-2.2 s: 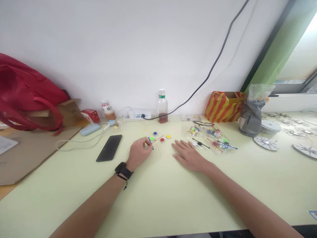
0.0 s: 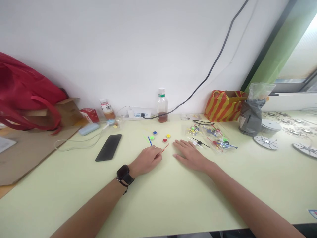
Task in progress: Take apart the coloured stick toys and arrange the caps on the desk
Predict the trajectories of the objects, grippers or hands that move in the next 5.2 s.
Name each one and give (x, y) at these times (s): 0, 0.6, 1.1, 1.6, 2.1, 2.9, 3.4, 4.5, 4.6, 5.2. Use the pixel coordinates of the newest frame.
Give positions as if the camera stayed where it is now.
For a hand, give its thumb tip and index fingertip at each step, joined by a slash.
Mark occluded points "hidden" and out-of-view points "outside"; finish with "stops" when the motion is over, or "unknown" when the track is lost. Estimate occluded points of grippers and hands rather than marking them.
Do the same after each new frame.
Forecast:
red arrow stick: (165, 148) (161, 145) (162, 145) (168, 157) (168, 150) (165, 145) (167, 146) (168, 154) (169, 154) (170, 157)
red round cap: (164, 140) (164, 140) (166, 141) (174, 153) (173, 151) (165, 152) (163, 151) (165, 153) (166, 153) (170, 154)
left hand: (160, 154)/(157, 159) (158, 151)/(155, 156) (159, 151)/(156, 157) (159, 162)/(155, 164) (162, 148)/(160, 153) (169, 156)/(169, 152) (168, 154)/(167, 152) (169, 158)/(168, 152) (170, 158)/(168, 153) (169, 155)/(171, 151)
right hand: (175, 155)/(173, 144) (176, 155)/(173, 145) (176, 155)/(173, 145) (173, 155)/(173, 157) (173, 154)/(170, 154) (171, 153)/(170, 154) (174, 149)/(174, 151) (172, 153)/(172, 156) (172, 153)/(171, 156) (174, 149)/(174, 150)

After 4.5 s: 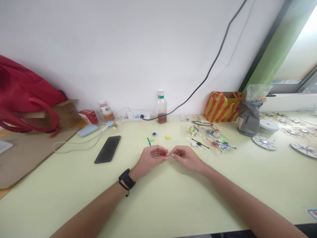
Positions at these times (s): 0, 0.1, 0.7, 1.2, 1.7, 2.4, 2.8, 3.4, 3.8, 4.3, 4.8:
left hand: (169, 159)/(167, 153) (169, 160)/(167, 154) (169, 156)/(171, 152) (167, 152)/(168, 150) stops
right hand: (171, 155)/(171, 158) (171, 155)/(171, 157) (173, 150)/(173, 152) (175, 152)/(173, 137) (172, 153)/(174, 153) (175, 154)/(170, 150) (172, 152)/(175, 154) (171, 154)/(181, 165) (169, 157)/(168, 155) (173, 154)/(183, 163) (170, 157)/(166, 147)

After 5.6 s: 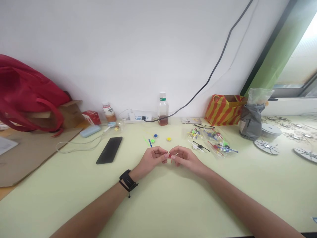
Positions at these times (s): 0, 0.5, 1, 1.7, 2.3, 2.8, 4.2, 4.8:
right hand: (171, 157)/(169, 154) (173, 153)/(174, 159) (173, 152)/(181, 165) (174, 150)/(173, 156) (173, 150)/(177, 166) (175, 149)/(173, 156) (177, 156)/(171, 146) (176, 148)/(180, 167)

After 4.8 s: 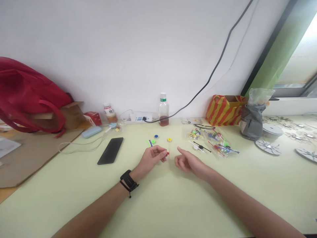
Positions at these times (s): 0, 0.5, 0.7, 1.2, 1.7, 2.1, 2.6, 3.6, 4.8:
red arrow stick: (169, 153) (172, 154) (171, 155) (190, 134) (184, 148) (186, 143) stops
red round cap: (167, 153) (170, 156) (171, 155) (189, 135) (186, 149) (187, 145) stops
green round cap: (154, 141) (154, 141) (154, 141) (154, 141) (154, 141) (154, 141) (153, 142) (170, 159) (167, 156)
green arrow stick: (149, 141) (149, 141) (149, 141) (149, 141) (149, 141) (148, 143) (147, 141) (165, 160) (165, 160)
left hand: (167, 152)/(166, 154) (170, 160)/(168, 156) (171, 161)/(169, 157) (156, 146)/(157, 141) (148, 146)/(150, 143) (147, 146)/(150, 145) (149, 141)/(149, 138) (167, 161)/(170, 163) (171, 161)/(171, 156)
right hand: (176, 148)/(181, 168) (171, 157)/(171, 160) (172, 156)/(170, 156) (193, 138)/(189, 138) (188, 149)/(187, 153) (189, 145)/(187, 145) (182, 147)/(180, 141) (171, 166)/(174, 170) (173, 159)/(172, 162)

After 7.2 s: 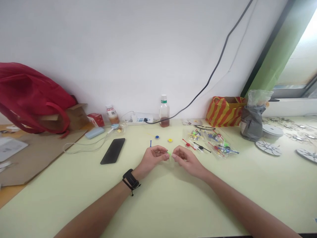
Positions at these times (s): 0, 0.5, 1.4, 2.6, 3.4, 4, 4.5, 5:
green round cap: (169, 154) (170, 156) (170, 156) (169, 156) (169, 157) (171, 155) (171, 155) (184, 142)
green arrow stick: (171, 157) (171, 160) (171, 160) (171, 157) (170, 159) (170, 160) (172, 156) (182, 138)
left hand: (169, 156)/(167, 152) (169, 154)/(168, 151) (169, 155)/(169, 153) (169, 154)/(168, 153) (169, 155)/(169, 153) (170, 156)/(170, 154) (171, 155)/(171, 158) (150, 148)/(150, 148)
right hand: (173, 156)/(175, 159) (174, 156)/(175, 157) (172, 158)/(173, 157) (174, 158)/(172, 144) (174, 158)/(171, 151) (172, 158)/(172, 155) (174, 157)/(171, 157) (188, 145)/(185, 147)

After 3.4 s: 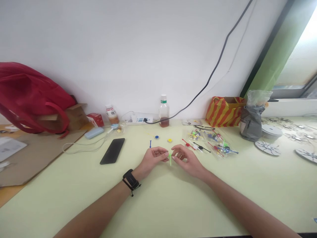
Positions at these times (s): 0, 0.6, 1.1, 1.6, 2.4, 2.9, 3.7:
green round cap: (169, 157) (171, 155) (171, 155) (184, 142) (185, 149) (185, 149) hidden
green arrow stick: (170, 159) (170, 160) (172, 156) (182, 138) (183, 148) (183, 148) hidden
blue arrow stick: (151, 144) (151, 144) (151, 144) (150, 145) (152, 141) (153, 140) (158, 146)
blue round cap: (157, 137) (157, 137) (157, 137) (157, 137) (157, 137) (157, 137) (163, 148)
left hand: (169, 155)/(169, 153) (170, 156)/(170, 154) (171, 155)/(171, 158) (150, 148)/(151, 147) (150, 144)/(152, 143) (151, 142)/(154, 142) (154, 147)/(158, 146)
right hand: (174, 158)/(172, 151) (172, 158)/(172, 155) (174, 157)/(171, 157) (188, 145)/(185, 147) (185, 145)/(187, 148) (174, 162)/(171, 154) (176, 159)/(172, 153)

